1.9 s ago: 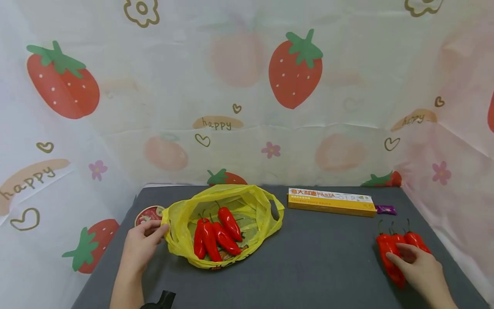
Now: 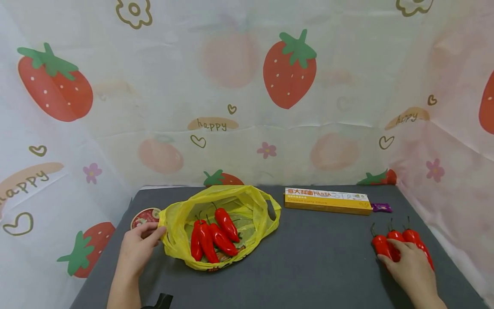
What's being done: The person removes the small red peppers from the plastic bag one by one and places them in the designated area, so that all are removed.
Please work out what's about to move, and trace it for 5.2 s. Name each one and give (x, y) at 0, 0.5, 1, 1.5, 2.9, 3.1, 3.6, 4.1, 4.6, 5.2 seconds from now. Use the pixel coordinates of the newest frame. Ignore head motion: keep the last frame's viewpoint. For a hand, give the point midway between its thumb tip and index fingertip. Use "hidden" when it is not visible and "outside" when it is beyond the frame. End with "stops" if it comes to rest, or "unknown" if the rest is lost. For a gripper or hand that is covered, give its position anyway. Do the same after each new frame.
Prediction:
small red pepper: (384, 251) (384, 251) (386, 251) (387, 255) (390, 260) stops
right hand: (371, 243) (375, 242) (377, 240) (371, 237) (300, 210) (292, 210) (271, 208) (252, 212) (237, 211) (225, 212)

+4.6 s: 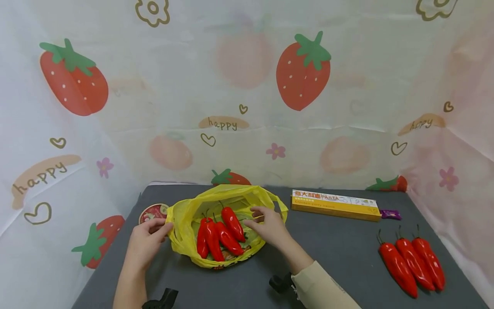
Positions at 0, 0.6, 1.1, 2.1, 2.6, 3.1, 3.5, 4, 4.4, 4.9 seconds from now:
small red pepper: (232, 223) (232, 223) (232, 223) (239, 230) (246, 236) (261, 241) (273, 241) (288, 242) (300, 242) (319, 245)
right hand: (244, 211) (232, 210) (230, 214) (236, 220) (244, 226) (258, 231) (269, 231) (283, 231) (295, 232) (312, 233)

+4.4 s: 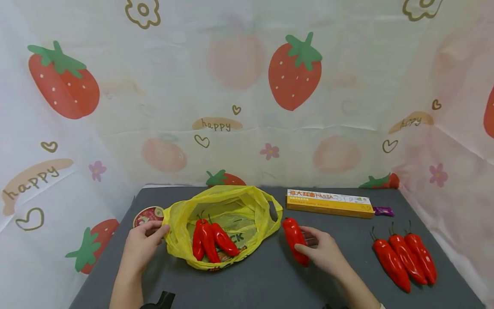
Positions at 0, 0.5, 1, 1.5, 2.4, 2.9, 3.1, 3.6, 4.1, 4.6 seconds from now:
small red pepper: (296, 241) (314, 243) (338, 246) (353, 249) (374, 260) stops
right hand: (290, 231) (307, 232) (329, 234) (344, 237) (362, 249) (363, 255) (364, 256) (364, 252) (347, 238) (325, 227)

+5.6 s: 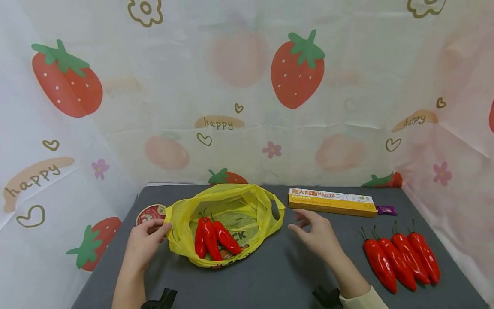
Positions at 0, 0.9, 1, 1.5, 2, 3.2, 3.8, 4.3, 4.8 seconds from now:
small red pepper: (225, 238) (225, 238) (225, 238) (225, 238) (226, 238) (233, 230) (246, 233) (261, 238) (279, 240)
right hand: (285, 214) (252, 219) (249, 218) (234, 217) (222, 222) (230, 220) (242, 222) (257, 225) (272, 226)

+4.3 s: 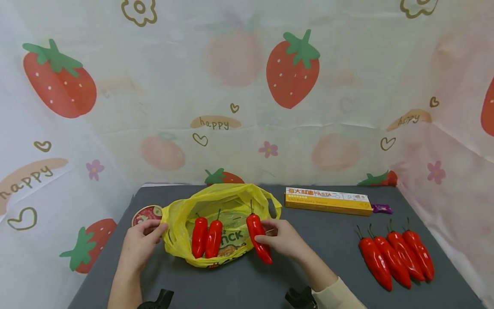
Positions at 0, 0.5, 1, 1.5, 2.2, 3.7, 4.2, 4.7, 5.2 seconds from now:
small red pepper: (258, 238) (276, 239) (292, 239) (314, 241) (342, 249) (358, 256) (360, 259) stops
right hand: (253, 225) (269, 226) (285, 224) (305, 227) (332, 234) (351, 251) (346, 241) (321, 229) (298, 221)

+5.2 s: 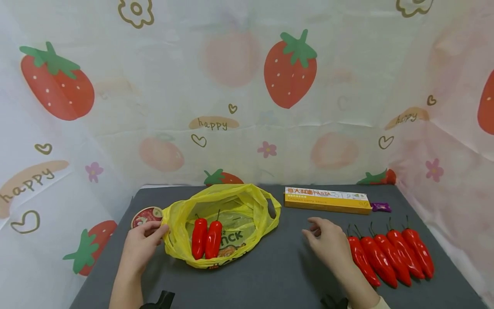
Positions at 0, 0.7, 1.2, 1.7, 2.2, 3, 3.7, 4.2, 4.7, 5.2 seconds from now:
small red pepper: (214, 239) (214, 239) (214, 239) (214, 239) (214, 239) (213, 242) (223, 231) (230, 231) (234, 239) (243, 245)
right hand: (298, 221) (270, 216) (248, 208) (229, 205) (218, 212) (213, 229) (219, 212) (226, 213) (228, 221) (238, 226)

